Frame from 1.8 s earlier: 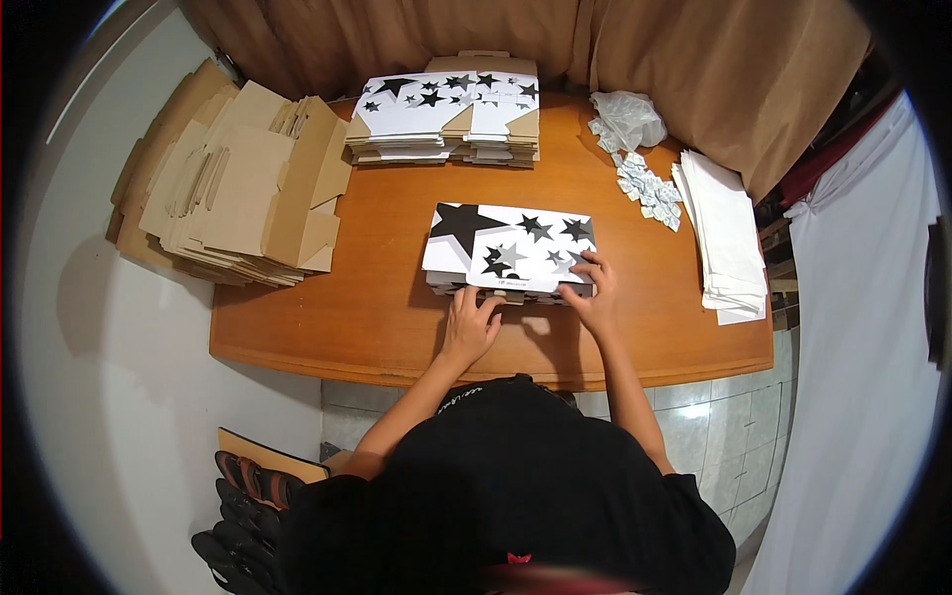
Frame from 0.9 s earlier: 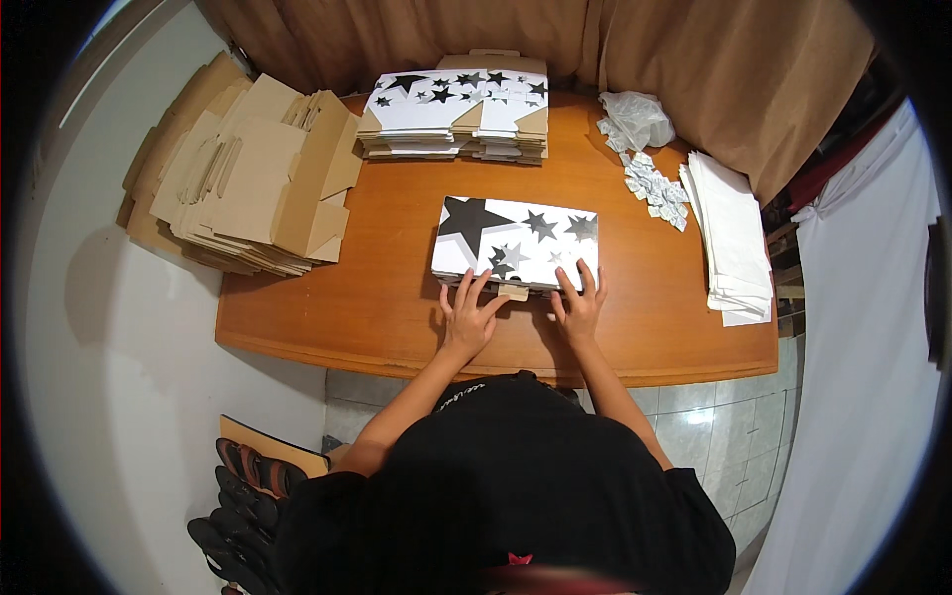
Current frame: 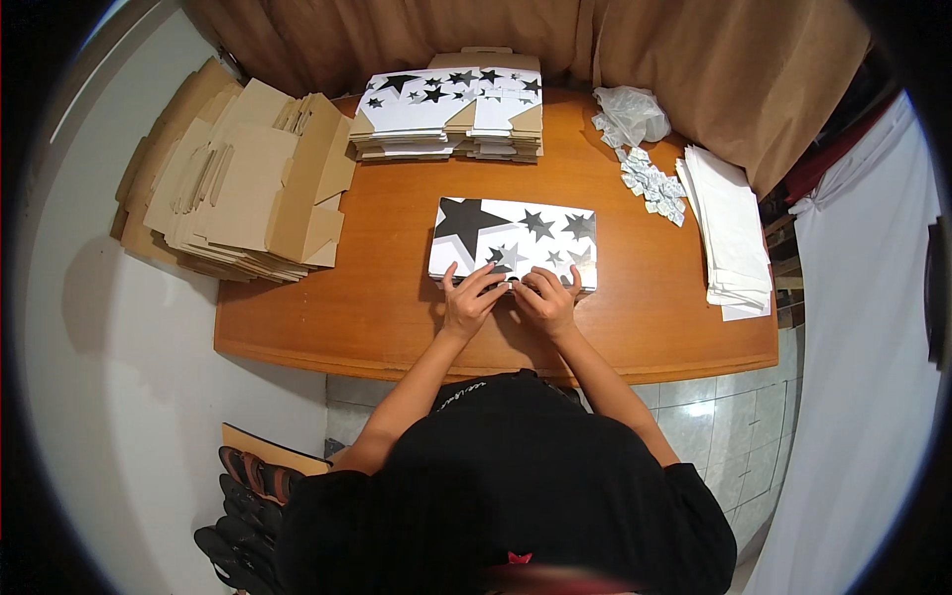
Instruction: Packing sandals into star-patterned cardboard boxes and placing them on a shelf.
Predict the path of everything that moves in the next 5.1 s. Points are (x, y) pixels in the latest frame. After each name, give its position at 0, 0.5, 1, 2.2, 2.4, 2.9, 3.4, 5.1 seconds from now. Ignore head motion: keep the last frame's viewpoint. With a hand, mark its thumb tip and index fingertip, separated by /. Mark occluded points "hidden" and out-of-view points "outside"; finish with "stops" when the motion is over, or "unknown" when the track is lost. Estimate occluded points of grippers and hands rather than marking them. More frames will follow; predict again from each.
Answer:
star-patterned shoe box: (515, 244) (513, 244) (511, 246) (496, 332) (482, 384) (389, 552) outside hidden
left hand: (500, 292)/(505, 288) (503, 286)/(506, 280) (519, 280)/(513, 271) (486, 387)/(469, 361) (472, 440)/(456, 404) (427, 591)/(393, 556) outside unknown
right hand: (519, 290)/(519, 285) (520, 285)/(518, 279) (552, 234)/(566, 211) (539, 380)/(533, 339) (528, 432)/(531, 378) (471, 577)/(437, 537) outside unknown

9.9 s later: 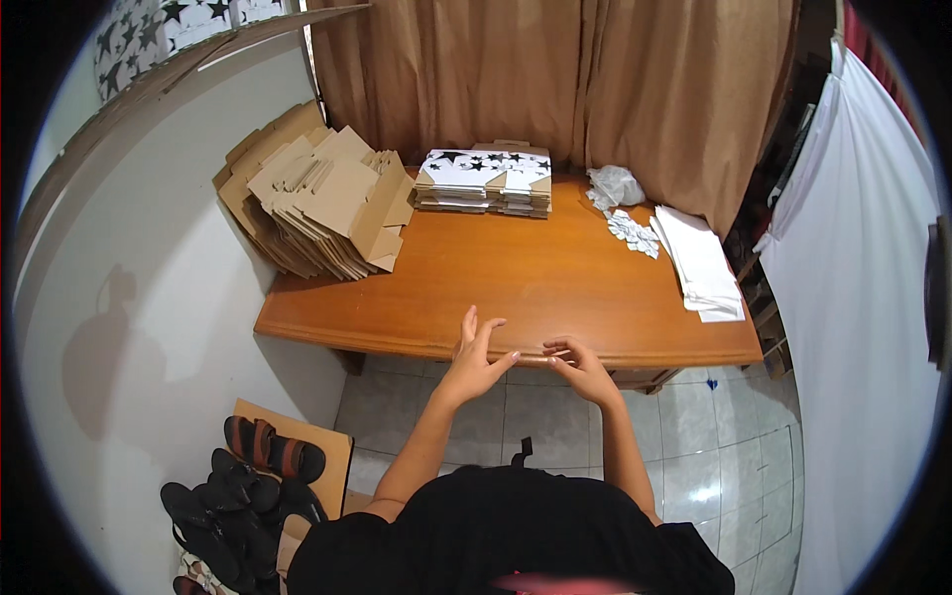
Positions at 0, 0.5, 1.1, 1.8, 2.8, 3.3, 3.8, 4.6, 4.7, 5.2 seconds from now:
star-patterned shoe box: (485, 170) (485, 170) (485, 170) (485, 170) (475, 164) (495, 137) (508, 127) (514, 197) (522, 216) (527, 227)
left hand: (516, 356)/(501, 321) (493, 269)/(477, 252) (489, 222)/(478, 204) (471, 206)/(477, 191) (471, 199)/(472, 187) (475, 164)/(479, 148) (493, 117)/(492, 112) (473, 218)/(451, 199) (466, 232)/(442, 211) (464, 260)/(460, 272)
right hand: (549, 359)/(546, 345) (516, 260)/(514, 254) (510, 214)/(516, 208) (508, 221)/(515, 215) (521, 181)/(532, 178) (532, 141)/(537, 136) (530, 162)/(560, 140) (577, 215)/(582, 212) (572, 224)/(574, 216) (570, 216)/(573, 194)

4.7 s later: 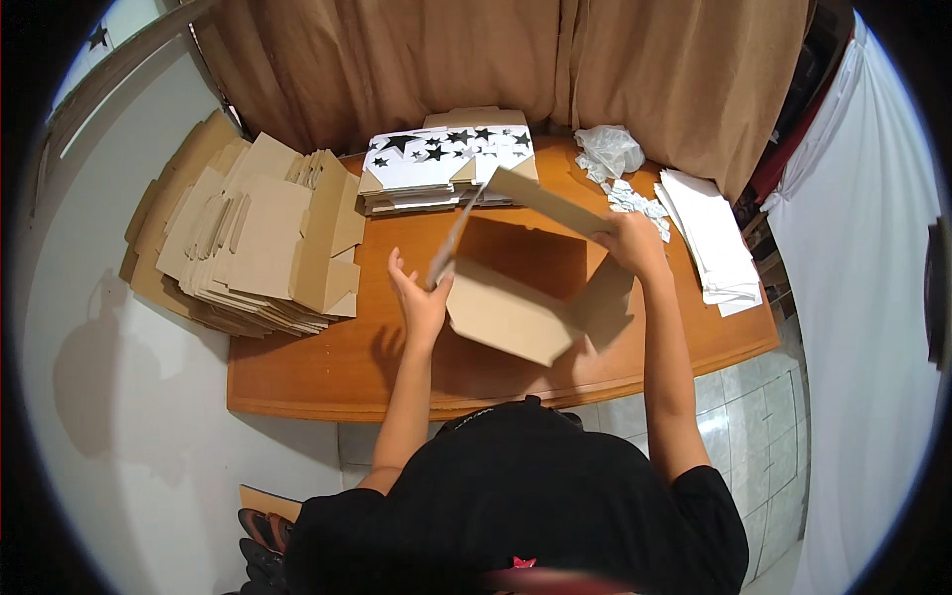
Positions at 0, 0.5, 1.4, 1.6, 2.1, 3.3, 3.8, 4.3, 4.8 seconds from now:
star-patterned shoe box: (533, 268) (535, 272) (526, 286) (529, 274) (530, 280) (539, 276) stops
left hand: (447, 271)/(407, 246) (452, 300)/(449, 310) (458, 303)/(460, 305) (458, 307)/(462, 304) (458, 311)/(455, 313) (512, 320)/(458, 274) (513, 329)/(461, 276) (515, 327)/(456, 271) (541, 325)/(508, 271)
right hand: (599, 237)/(602, 224) (593, 218)/(596, 187) (593, 273)/(578, 280) (601, 272)/(588, 278) (598, 288)/(592, 294) (599, 271)/(615, 247) (606, 262)/(608, 216) (597, 282)/(598, 257) (596, 289)/(597, 267)

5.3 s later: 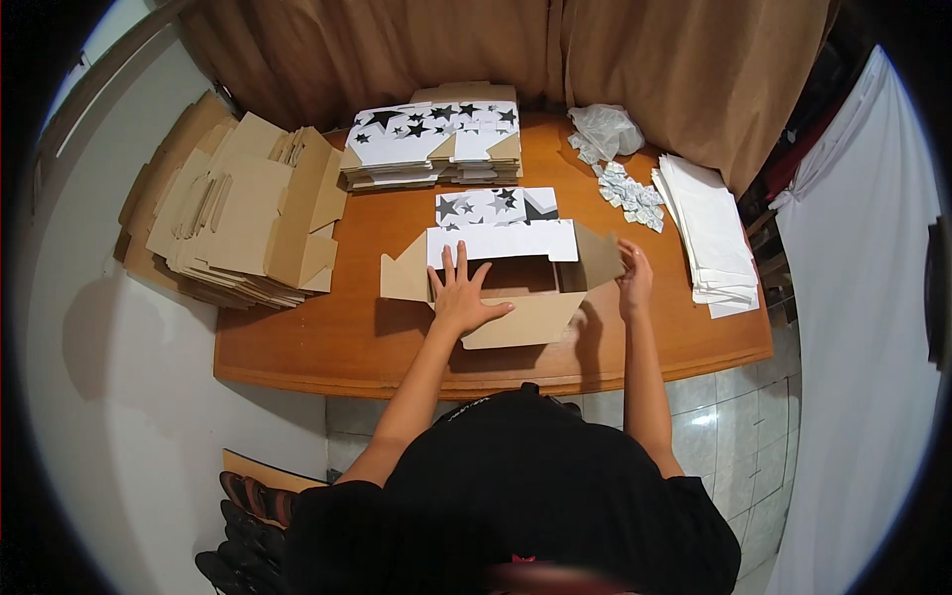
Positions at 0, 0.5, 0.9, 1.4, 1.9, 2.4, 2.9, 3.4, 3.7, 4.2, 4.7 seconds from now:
star-patterned shoe box: (503, 268) (501, 267) (501, 267) (501, 265) (503, 266) (504, 265) (500, 260) (498, 259) (494, 257) (469, 208) (491, 249)
right hand: (636, 249)/(618, 244) (548, 260)/(567, 228) (537, 263)/(565, 229) (533, 259)/(560, 218) (532, 257)/(559, 219) (541, 243)/(566, 217) (541, 254)/(559, 223) (540, 260)/(561, 223) (539, 250)/(564, 224) (547, 251)/(546, 246) (549, 271)/(555, 274)

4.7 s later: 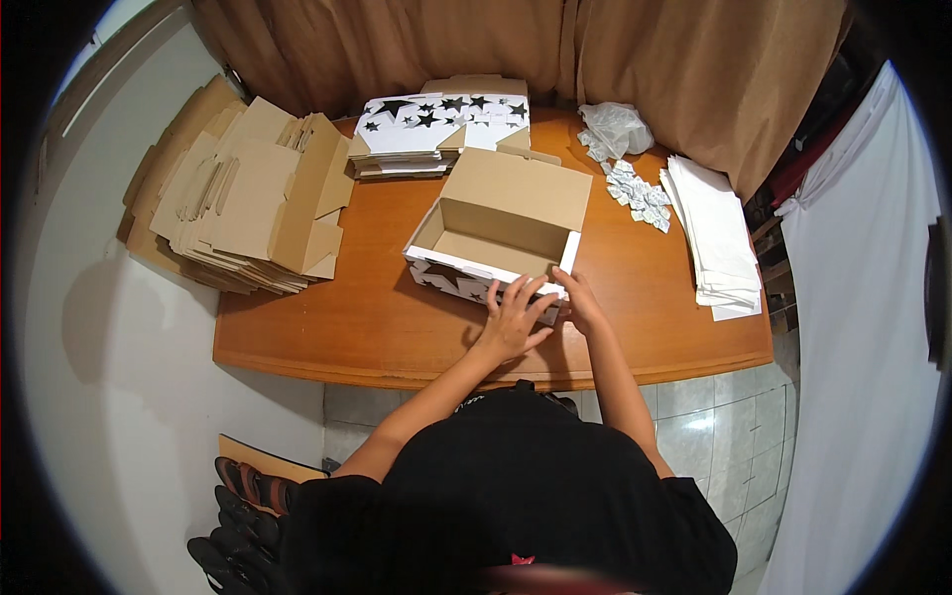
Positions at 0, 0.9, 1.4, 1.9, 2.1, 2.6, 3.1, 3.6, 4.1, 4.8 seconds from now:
white tissue paper sheet: (714, 232) (714, 232) (714, 232) (714, 232) (714, 232) (714, 232) (716, 233) (725, 232) (662, 243) (512, 222)
left hand: (545, 328)/(551, 293) (443, 279)/(439, 268) (442, 268)/(431, 252) (582, 281)/(581, 258) (648, 299)/(653, 280) (675, 287)/(677, 269) (676, 283)/(674, 265) (688, 248)/(677, 260) (631, 238)/(630, 233) (465, 228)/(457, 218)
right hand: (556, 267)/(561, 270) (565, 274)/(578, 263) (568, 271)/(582, 261) (638, 297)/(647, 285) (683, 291)/(692, 282) (697, 275)/(702, 268) (700, 273)/(704, 275) (703, 272)/(705, 271) (632, 302)/(635, 301) (542, 211)/(542, 192)

